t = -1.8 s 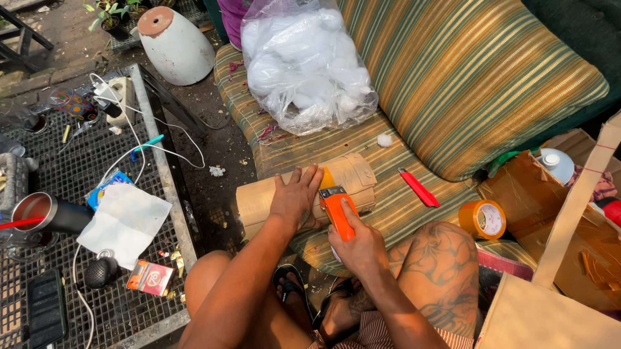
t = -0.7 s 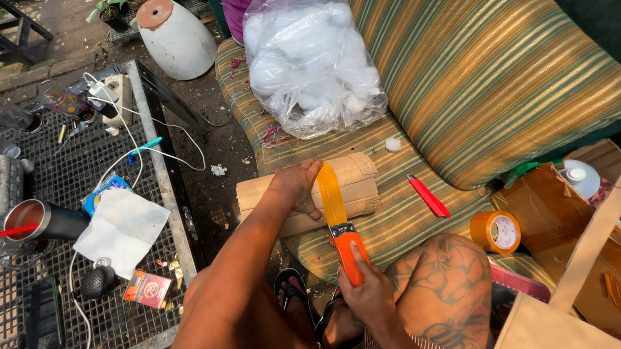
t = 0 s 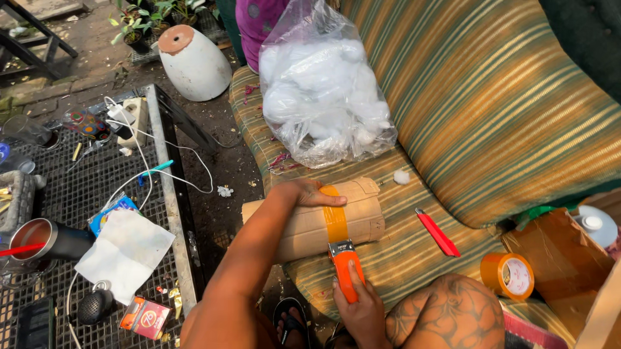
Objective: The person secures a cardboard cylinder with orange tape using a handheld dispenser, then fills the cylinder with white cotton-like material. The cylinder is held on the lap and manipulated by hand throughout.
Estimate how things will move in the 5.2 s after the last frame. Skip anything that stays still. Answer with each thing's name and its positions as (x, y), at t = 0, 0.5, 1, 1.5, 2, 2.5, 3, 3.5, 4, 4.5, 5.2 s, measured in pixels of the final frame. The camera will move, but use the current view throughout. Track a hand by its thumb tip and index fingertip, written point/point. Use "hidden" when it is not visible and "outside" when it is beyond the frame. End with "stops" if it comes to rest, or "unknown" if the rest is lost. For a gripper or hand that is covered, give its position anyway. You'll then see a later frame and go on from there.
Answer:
cardboard cylinder: (314, 220) (322, 251) (328, 247) (320, 220) (314, 216) (317, 213) (319, 213) (336, 260) (326, 238) (319, 232) (315, 225)
orange tape dispenser: (347, 270) (364, 291) (364, 259) (338, 204) (354, 245) (354, 257) (356, 254) (381, 306) (355, 232) (342, 210) (340, 214)
left hand: (342, 202)/(324, 190) (345, 206)/(342, 223) (341, 197)/(328, 183) (332, 261)/(315, 194) (324, 246)/(308, 192) (330, 228)/(312, 183) (336, 182)/(327, 190) (352, 220)/(346, 239) (328, 242)/(317, 200) (343, 265)/(317, 203) (333, 255)/(312, 192)
right hand: (335, 286)/(352, 261) (354, 307)/(350, 297) (355, 278)/(368, 245) (331, 207)/(341, 180) (349, 263)/(359, 231) (347, 272)/(357, 246) (346, 269)/(359, 246) (371, 322)/(387, 296) (351, 238)/(358, 211) (331, 203)/(335, 191) (329, 212)/(341, 188)

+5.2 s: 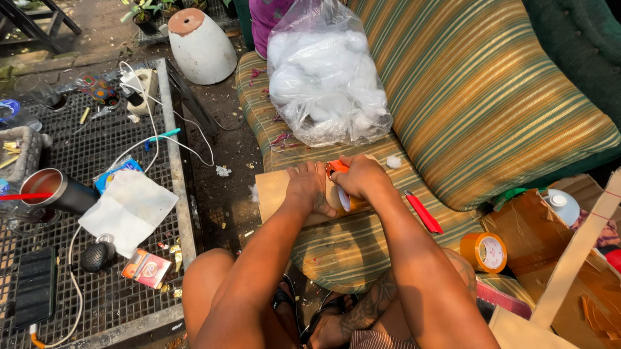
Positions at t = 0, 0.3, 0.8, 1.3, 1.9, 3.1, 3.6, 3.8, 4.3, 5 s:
cardboard cylinder: (318, 193) (321, 190) (321, 190) (323, 191) (329, 205) (314, 187) stops
orange tape dispenser: (343, 180) (349, 199) (356, 228) (354, 230) (363, 216) (351, 219) (349, 221) (349, 230) (352, 237) (425, 194)
left hand: (333, 220)/(317, 163) (333, 215)/(315, 165) (332, 209)/(316, 159) (324, 214)/(323, 157) (325, 199)/(321, 169) (322, 213)/(315, 154) (347, 192)/(320, 155) (346, 191)/(320, 156) (342, 207)/(319, 153) (337, 212)/(324, 157)
right hand: (333, 177)/(345, 158) (344, 206)/(353, 181) (347, 241)/(359, 215) (346, 244)/(359, 220) (357, 230)/(367, 203) (343, 232)/(354, 207) (342, 236)/(352, 211) (344, 246)/(353, 220) (345, 234)/(351, 214) (365, 202)/(395, 169)

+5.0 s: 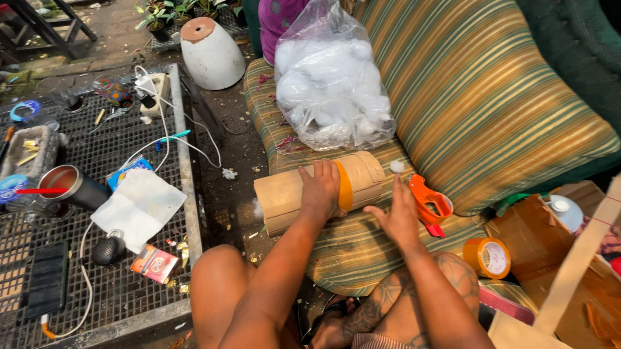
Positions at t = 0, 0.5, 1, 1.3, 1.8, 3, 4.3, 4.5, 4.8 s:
cardboard cylinder: (319, 192) (326, 194) (324, 196) (322, 196) (313, 200) (314, 208) (311, 210) (310, 211) (306, 211)
orange tape dispenser: (429, 201) (429, 201) (429, 201) (429, 201) (429, 201) (429, 199) (390, 197) (388, 210) (385, 234)
left hand: (342, 217)/(330, 164) (317, 188)/(294, 156) (261, 194)/(247, 182) (262, 194)/(257, 183) (250, 204)/(245, 195) (355, 200)/(352, 181) (369, 167)/(370, 170) (374, 173)/(371, 175) (373, 183)/(371, 186)
right hand: (369, 209)/(399, 177) (351, 212)/(394, 184) (386, 203)/(384, 209) (384, 206)/(385, 199) (380, 211)/(376, 204) (419, 208)/(435, 201) (388, 219)/(412, 193) (372, 232)/(407, 205) (368, 255)/(400, 231)

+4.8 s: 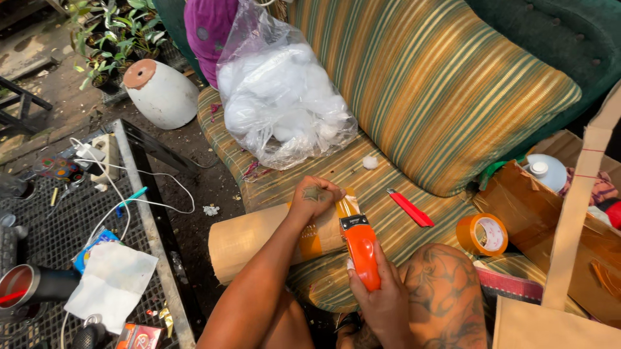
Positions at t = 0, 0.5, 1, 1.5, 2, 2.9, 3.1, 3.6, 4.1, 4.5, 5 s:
cardboard cylinder: (281, 239) (279, 238) (278, 237) (279, 236) (281, 238) (282, 224) (281, 223) (281, 223) (279, 220) (283, 236) (288, 239)
orange tape dispenser: (361, 250) (353, 251) (354, 252) (355, 253) (357, 254) (355, 242) (356, 247) (352, 248) (349, 242) (351, 229) (354, 224)
left hand: (344, 193)/(343, 196) (334, 197)/(332, 198) (335, 198)/(331, 198) (335, 199)/(324, 199) (328, 227)/(347, 200) (325, 246)/(334, 181) (323, 244)/(333, 178) (325, 243)/(323, 186) (310, 225)/(321, 202) (313, 265)/(315, 199) (326, 265)/(323, 201)
right hand: (351, 275)/(378, 241) (344, 275)/(370, 243) (344, 276)/(370, 243) (345, 275)/(371, 241) (347, 274)/(372, 241) (347, 259)/(367, 226) (349, 266)/(367, 234) (344, 267)/(362, 236) (341, 260)/(359, 228) (349, 246)/(362, 211) (350, 239)/(361, 210)

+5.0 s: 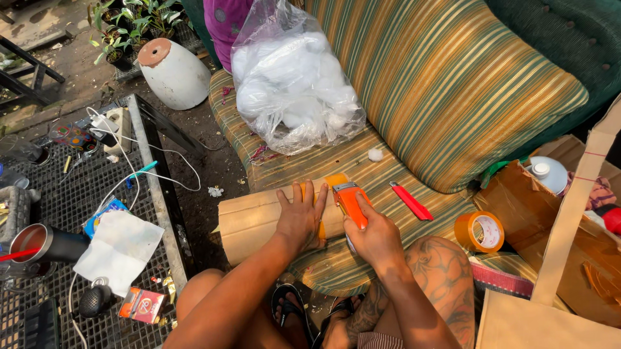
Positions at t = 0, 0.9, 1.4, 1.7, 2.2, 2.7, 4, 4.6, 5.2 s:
orange tape dispenser: (352, 207) (366, 248) (362, 249) (359, 246) (361, 246) (359, 243) (359, 233) (360, 229) (361, 228)
left hand: (321, 246)/(323, 184) (320, 243)/(318, 180) (319, 240)/(316, 176) (315, 240)/(316, 176) (319, 245)/(315, 182) (343, 244)/(332, 187) (331, 259)/(327, 199) (321, 237)/(318, 177) (323, 231)/(314, 185)
right hand: (347, 220)/(360, 194) (358, 266)/(369, 237) (355, 268)/(365, 239) (353, 266)/(362, 237) (355, 266)/(364, 236) (350, 262)/(362, 233) (351, 248)/(363, 223) (351, 241)/(362, 218) (354, 243)/(366, 218)

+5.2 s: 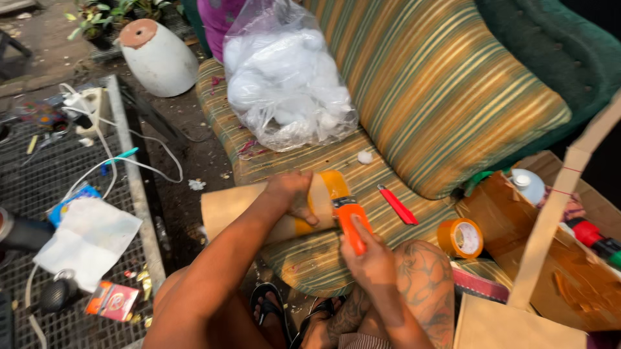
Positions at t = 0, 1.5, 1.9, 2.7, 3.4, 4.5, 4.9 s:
cardboard cylinder: (277, 208) (280, 197) (279, 218) (279, 206) (275, 190) (276, 202) (279, 196)
orange tape dispenser: (352, 225) (349, 211) (351, 205) (350, 203) (346, 213) (340, 188) (349, 209)
left hand: (313, 225)/(305, 179) (322, 214)/(307, 161) (328, 213)/(319, 184) (317, 230)/(317, 169) (312, 208)/(308, 163) (312, 229)/(314, 166) (311, 223)/(312, 160)
right hand: (344, 239)/(357, 215) (340, 223)/(353, 202) (348, 214)/(356, 195) (344, 197)/(352, 183) (339, 226)/(350, 205) (336, 189)/(345, 172) (342, 219)/(352, 198)

